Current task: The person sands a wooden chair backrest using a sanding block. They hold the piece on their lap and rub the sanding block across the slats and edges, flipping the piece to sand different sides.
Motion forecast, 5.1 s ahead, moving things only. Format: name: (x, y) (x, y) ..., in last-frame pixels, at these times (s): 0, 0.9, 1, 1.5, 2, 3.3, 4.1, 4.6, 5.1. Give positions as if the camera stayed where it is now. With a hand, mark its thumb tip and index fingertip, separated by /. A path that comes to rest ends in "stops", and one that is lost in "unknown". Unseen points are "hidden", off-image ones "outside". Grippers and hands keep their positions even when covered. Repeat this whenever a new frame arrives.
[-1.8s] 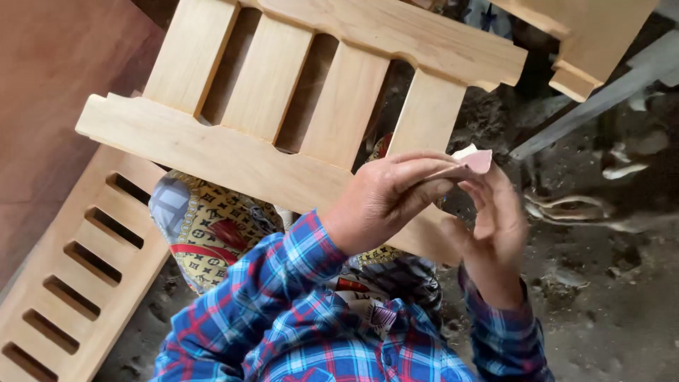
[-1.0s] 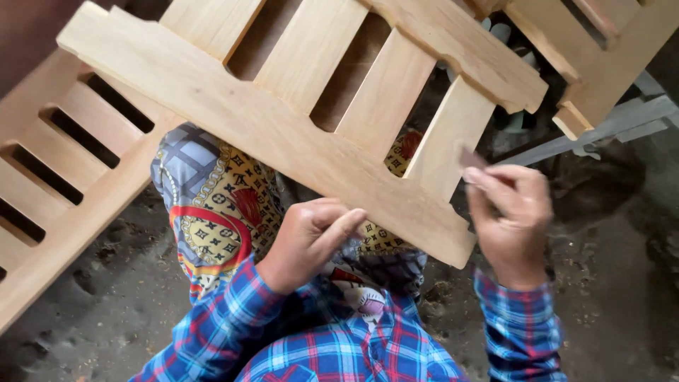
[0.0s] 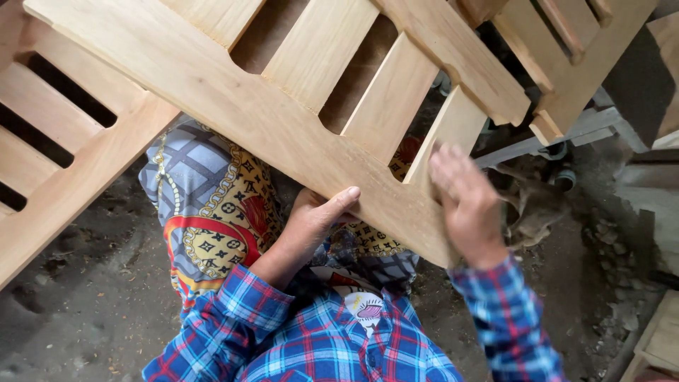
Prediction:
slatted wooden chair backrest: (382, 93) (379, 92) (380, 92) (379, 92) (380, 95) (373, 89) stops
folded sandpaper pad: (441, 164) (432, 159) (450, 125) (426, 181) (427, 217) (422, 195) (427, 176) (433, 168) (459, 108)
left hand: (358, 189)/(356, 188) (356, 187)/(356, 191) (354, 187)/(355, 190) (355, 182)/(354, 185) (347, 187)/(348, 187) (350, 180)/(340, 177) (352, 179)/(341, 170) stops
right hand: (432, 179)/(429, 162) (425, 170)/(421, 155) (441, 136)/(438, 121) (419, 188)/(415, 170) (424, 226)/(417, 205) (414, 200)/(409, 184) (423, 181)/(418, 163) (426, 181)/(423, 164) (454, 119)/(454, 103)

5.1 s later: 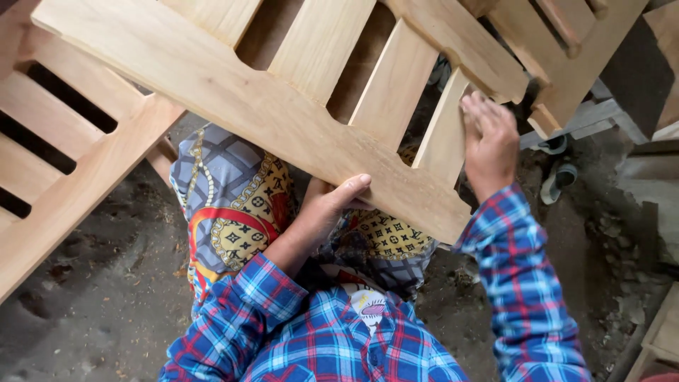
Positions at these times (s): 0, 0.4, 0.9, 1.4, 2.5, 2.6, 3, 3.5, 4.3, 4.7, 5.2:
slatted wooden chair backrest: (386, 83) (390, 82) (387, 81) (385, 78) (387, 86) (389, 86) (395, 87) (395, 87) (396, 74) (412, 78) (403, 64)
folded sandpaper pad: (469, 104) (435, 182) (467, 93) (450, 134) (475, 100) (466, 124) (465, 185) (404, 206) (373, 124) (409, 56) (385, 99)
left hand: (370, 175)/(357, 166) (372, 175)/(360, 166) (372, 176)/(360, 166) (374, 173)/(363, 166) (373, 174)/(361, 164) (373, 175)/(361, 166) (380, 218)/(383, 234) (386, 189)/(404, 175) (394, 160)/(414, 150) (426, 97)/(425, 101) (413, 145)/(410, 141)
right hand: (465, 115)/(464, 99) (429, 185)/(428, 166) (460, 104)/(458, 87) (448, 147)/(443, 132) (469, 111)/(469, 95) (462, 140)/(459, 123) (465, 199)/(456, 173) (402, 220)/(402, 178) (413, 205)/(419, 153) (413, 204)/(429, 147) (418, 196)/(424, 143)

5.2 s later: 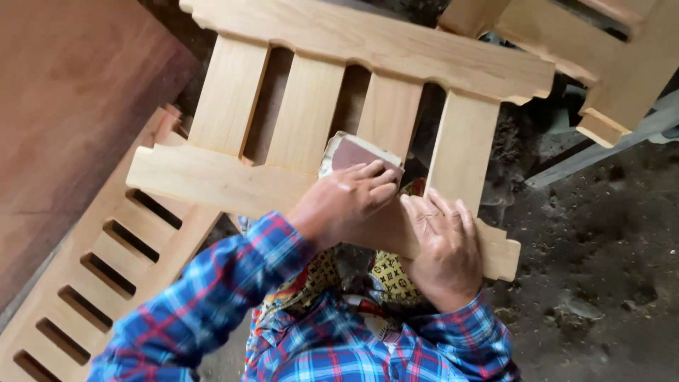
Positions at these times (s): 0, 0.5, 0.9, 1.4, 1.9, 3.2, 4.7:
folded sandpaper pad: (359, 159) (376, 91) (366, 103) (364, 105) (370, 112) (373, 146) (366, 147)
left hand: (392, 198)/(393, 192) (408, 119)/(407, 119) (390, 150)/(402, 129) (375, 137)/(404, 118) (390, 140)/(403, 119) (389, 175)/(411, 150) (380, 170)/(401, 153)
right hand: (415, 245)/(404, 195) (404, 245)/(410, 190) (401, 243)/(411, 181) (389, 242)/(411, 180) (394, 239)/(413, 179) (393, 235)/(418, 178) (390, 234)/(413, 175)

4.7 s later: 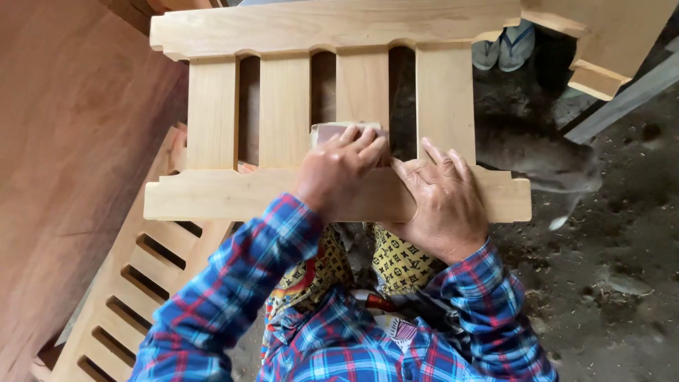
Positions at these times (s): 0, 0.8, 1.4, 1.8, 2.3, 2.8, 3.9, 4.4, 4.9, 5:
slatted wooden chair backrest: (348, 108) (341, 114) (343, 113) (340, 113) (342, 116) (343, 114) (339, 117) stops
folded sandpaper pad: (346, 138) (313, 145) (278, 80) (265, 152) (269, 104) (274, 86) (270, 104) (275, 107) (273, 143) (270, 166)
left hand: (362, 159)/(381, 140) (322, 157)/(341, 143) (286, 95)/(306, 80) (288, 166)/(297, 158) (272, 124)/(296, 103) (283, 98)/(302, 88) (277, 117)/(302, 112) (282, 128)/(306, 102) (293, 149)/(307, 141) (294, 179)/(308, 181)
right hand: (378, 220)/(392, 159) (393, 228)/(388, 166) (392, 227)/(392, 165) (390, 231)/(388, 163) (390, 231)/(389, 165) (390, 227)/(392, 164) (392, 230)/(389, 165) (396, 226)/(390, 164) (404, 231)/(388, 167) (412, 228)/(391, 165)

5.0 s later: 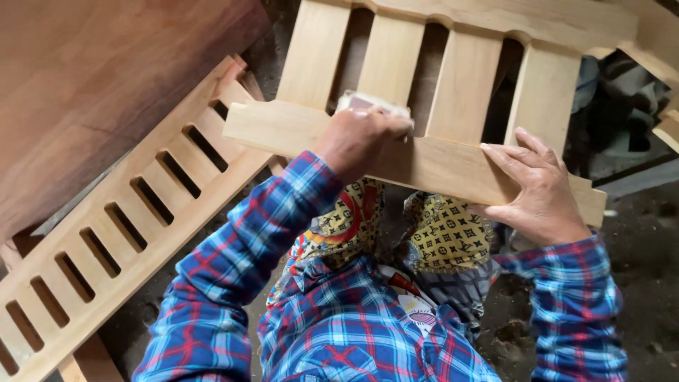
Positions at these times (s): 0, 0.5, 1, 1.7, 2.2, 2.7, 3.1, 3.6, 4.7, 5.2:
folded sandpaper pad: (373, 109) (277, 100) (310, 17) (297, 44) (292, 68) (308, 16) (365, 92) (244, 106) (374, 129) (427, 182)
left hand: (391, 129)/(403, 135) (289, 114)/(309, 108) (325, 36)/(338, 39) (305, 61)/(327, 56) (307, 88)/(328, 81) (318, 32)/(336, 30) (385, 111)/(404, 101) (272, 119)/(276, 103) (391, 165)/(401, 147) (452, 228)/(462, 208)
right hand: (481, 212)/(486, 146) (485, 214)/(487, 147) (467, 216)/(479, 155) (470, 211)/(479, 152) (469, 211)/(483, 152) (468, 213)/(479, 156) (472, 215)/(479, 157) (430, 214)/(464, 161) (433, 208)/(464, 161) (467, 191)/(468, 158)

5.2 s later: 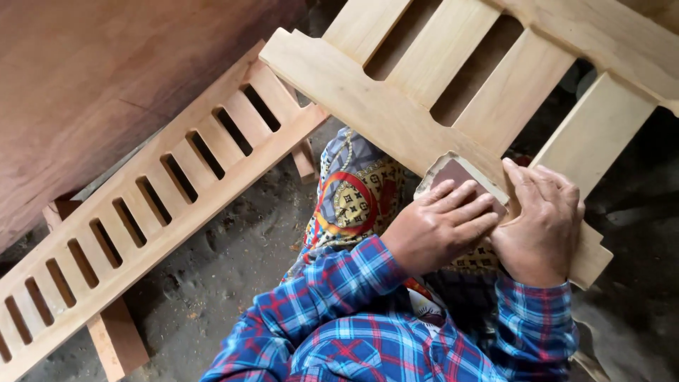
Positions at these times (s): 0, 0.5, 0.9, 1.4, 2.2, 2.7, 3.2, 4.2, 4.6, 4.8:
slatted wooden chair backrest: (505, 87) (505, 84) (506, 89) (495, 86) (500, 85) (491, 87) (498, 90) (480, 84) stops
folded sandpaper pad: (460, 185) (399, 123) (384, 98) (517, 190) (472, 174) (614, 231) (503, 176) (518, 151) (511, 149) (446, 160)
left hand: (483, 236)/(496, 215) (415, 154)/(428, 138) (383, 134)/(414, 116) (544, 246)/(554, 229) (408, 179)/(413, 148) (359, 124)/(340, 96) (354, 123)/(345, 98) (360, 193)/(350, 164) (364, 185)/(354, 157) (370, 187)/(363, 157)
right hand: (503, 198)/(508, 162) (511, 241)/(563, 194) (503, 235)/(563, 195) (545, 238)/(607, 190) (457, 203)/(457, 183) (573, 235)/(604, 222) (472, 203)/(492, 176) (501, 163)/(508, 148) (486, 167)/(483, 143) (432, 185)/(424, 168)

